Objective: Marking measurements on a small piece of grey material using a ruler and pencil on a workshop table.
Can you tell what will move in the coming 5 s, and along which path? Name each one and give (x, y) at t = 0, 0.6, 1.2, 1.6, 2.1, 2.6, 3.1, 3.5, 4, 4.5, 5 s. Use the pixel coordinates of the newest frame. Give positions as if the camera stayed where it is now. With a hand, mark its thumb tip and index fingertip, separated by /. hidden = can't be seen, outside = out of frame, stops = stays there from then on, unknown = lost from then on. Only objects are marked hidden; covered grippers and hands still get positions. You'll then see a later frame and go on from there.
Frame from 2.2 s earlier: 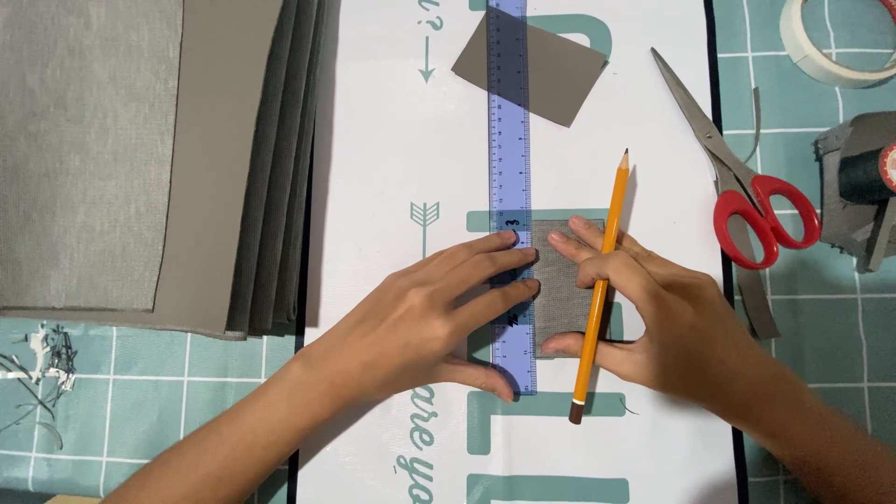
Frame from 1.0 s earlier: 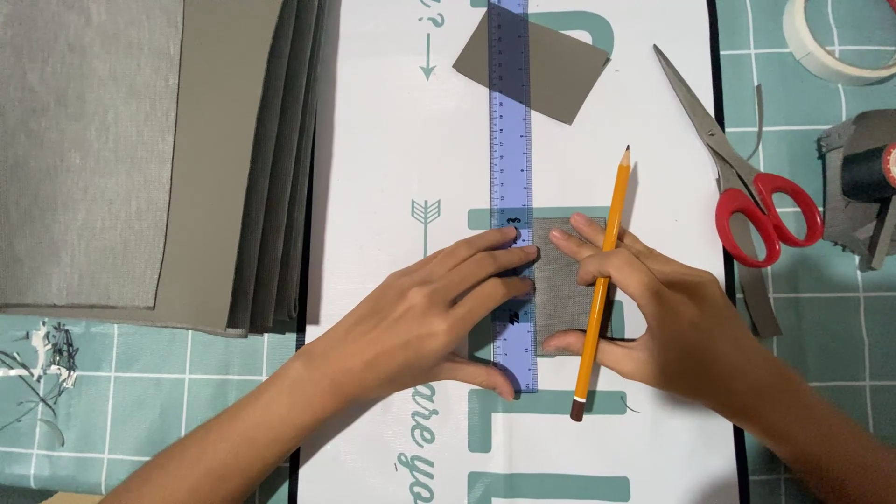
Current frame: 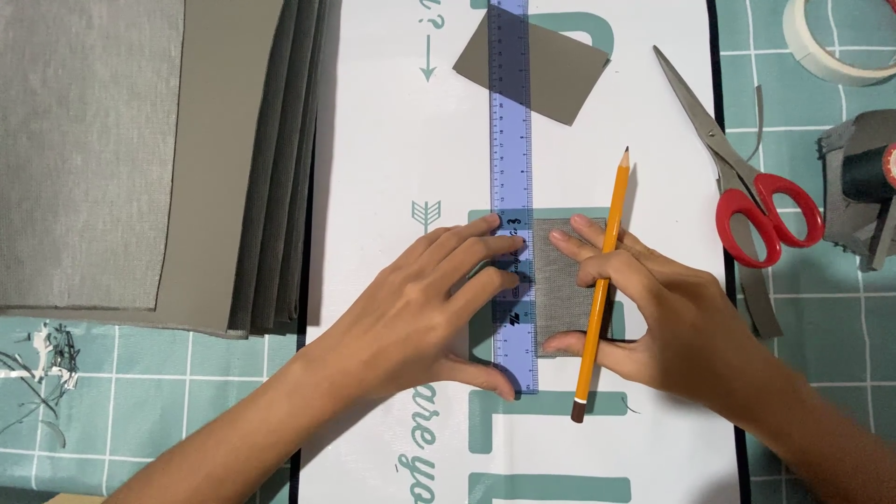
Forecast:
left hand: (520, 401)/(512, 287) (520, 401)/(523, 259) (520, 401)/(520, 279) (518, 402)/(521, 282) (519, 401)/(528, 272) (520, 397)/(535, 264) (519, 397)/(537, 277) (522, 396)/(547, 273) (522, 394)/(542, 279) stops

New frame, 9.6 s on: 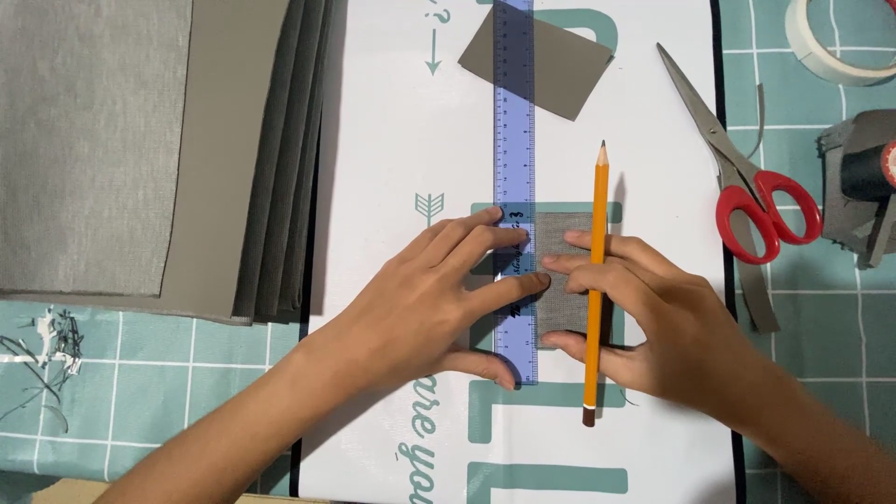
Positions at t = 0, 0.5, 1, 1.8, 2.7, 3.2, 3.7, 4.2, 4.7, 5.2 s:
orange pencil: (596, 283) (595, 283) (595, 284) (592, 286) (594, 295) (595, 298) (656, 292) (727, 297) (745, 292) (732, 320)
left hand: (521, 388)/(537, 281) (521, 388)/(537, 281) (523, 382)/(545, 278) (520, 393)/(507, 272) (524, 388)/(502, 275) (524, 385)/(496, 282) (518, 395)/(494, 280) (525, 366)/(526, 227) (527, 367)/(529, 232) (517, 315)/(526, 233)
right hand: (549, 353)/(566, 287) (552, 354)/(560, 290) (550, 351)/(556, 284) (549, 354)/(562, 291) (549, 351)/(564, 288) (549, 353)/(566, 289) (618, 333)/(605, 283) (664, 256)/(642, 259) (716, 238)/(683, 270) (668, 265)/(661, 323)

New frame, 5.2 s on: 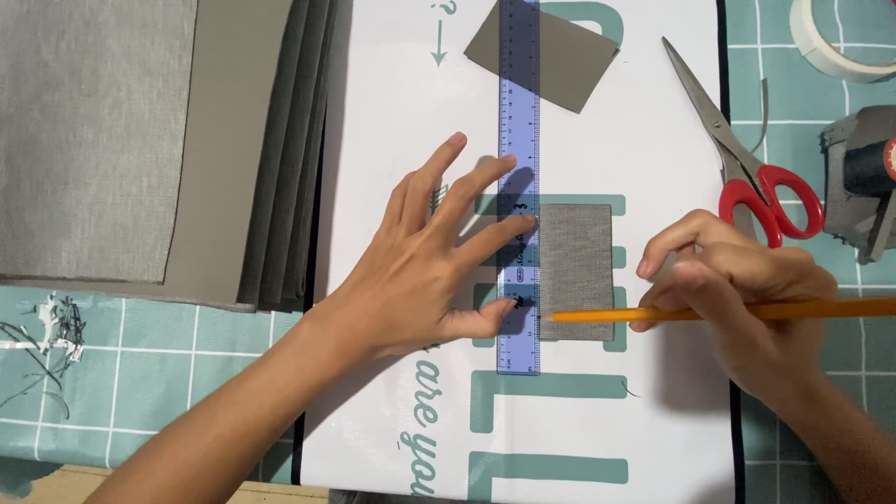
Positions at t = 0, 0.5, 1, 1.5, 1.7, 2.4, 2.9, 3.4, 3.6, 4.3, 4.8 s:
left hand: (521, 307)/(531, 226) (516, 294)/(528, 225) (517, 285)/(527, 225) (510, 279)/(527, 227) (511, 274)/(529, 226) (514, 284)/(527, 245) (510, 281)/(526, 244) (507, 278)/(526, 244) (507, 278)/(526, 244) (517, 291)/(534, 253) (517, 290)/(527, 258)
right hand: (672, 257)/(664, 316) (650, 275)/(642, 321) (654, 264)/(642, 314) (653, 269)/(654, 321) (650, 271)/(653, 321) (652, 269)/(648, 319) (652, 267)/(650, 320) (652, 267)/(644, 306) (650, 270)/(646, 309) (654, 265)/(650, 307) (651, 266)/(642, 304)

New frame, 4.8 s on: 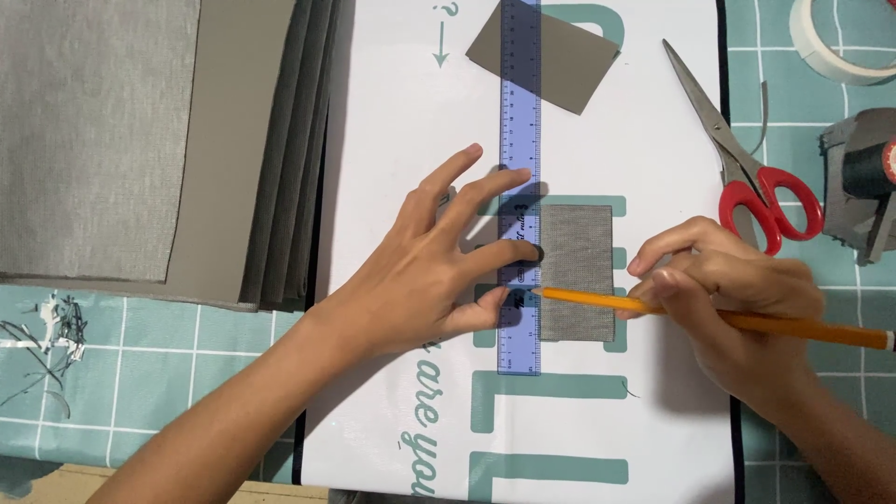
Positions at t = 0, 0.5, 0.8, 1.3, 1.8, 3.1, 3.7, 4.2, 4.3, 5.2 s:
orange pencil: (728, 319) (729, 313) (771, 249) (729, 281) (731, 255) stops
left hand: (518, 290)/(529, 259) (516, 290)/(530, 259) (519, 296)/(526, 259) (530, 318)/(529, 259) stops
right hand: (652, 267)/(643, 305) (669, 262)/(638, 309) (768, 239)/(710, 218) (598, 251)/(622, 254) (590, 225)/(625, 267) (585, 231)/(625, 268) (586, 238)/(622, 270) (591, 260)/(615, 275) (585, 252)/(619, 279) (619, 277)/(617, 277)

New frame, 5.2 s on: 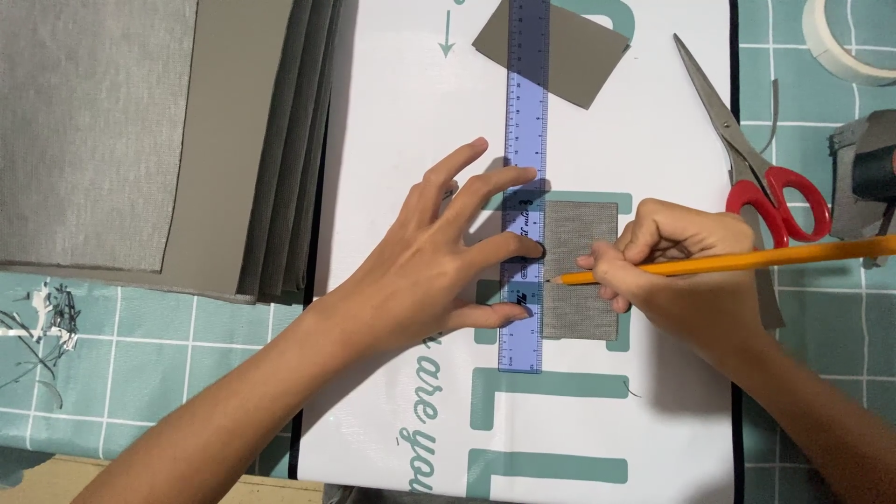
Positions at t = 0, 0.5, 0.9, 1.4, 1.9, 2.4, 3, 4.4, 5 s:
orange pencil: (736, 260) (739, 262) (739, 265) (742, 258) (759, 274) (634, 368) (722, 407) (824, 211) (830, 209)
small grey woven-texture rectangle: (580, 270) (580, 270) (580, 270) (580, 270) (580, 270) (604, 277) (626, 297) (617, 264) (619, 264)
left hand: (535, 317)/(532, 255) (534, 317)/(533, 256) (534, 316)/(534, 254) (536, 318)/(532, 253) (519, 320)/(534, 253) (493, 248)/(485, 227) (584, 376)/(572, 290) (614, 370)/(606, 269) (612, 362)/(607, 269)
right hand: (624, 276)/(622, 276) (590, 261)/(624, 280) (625, 277)/(623, 277) (592, 231)/(628, 263) (658, 207)/(637, 214) (624, 319)/(603, 258) (663, 339)/(657, 279) (623, 189)/(656, 228) (627, 194)/(665, 228)

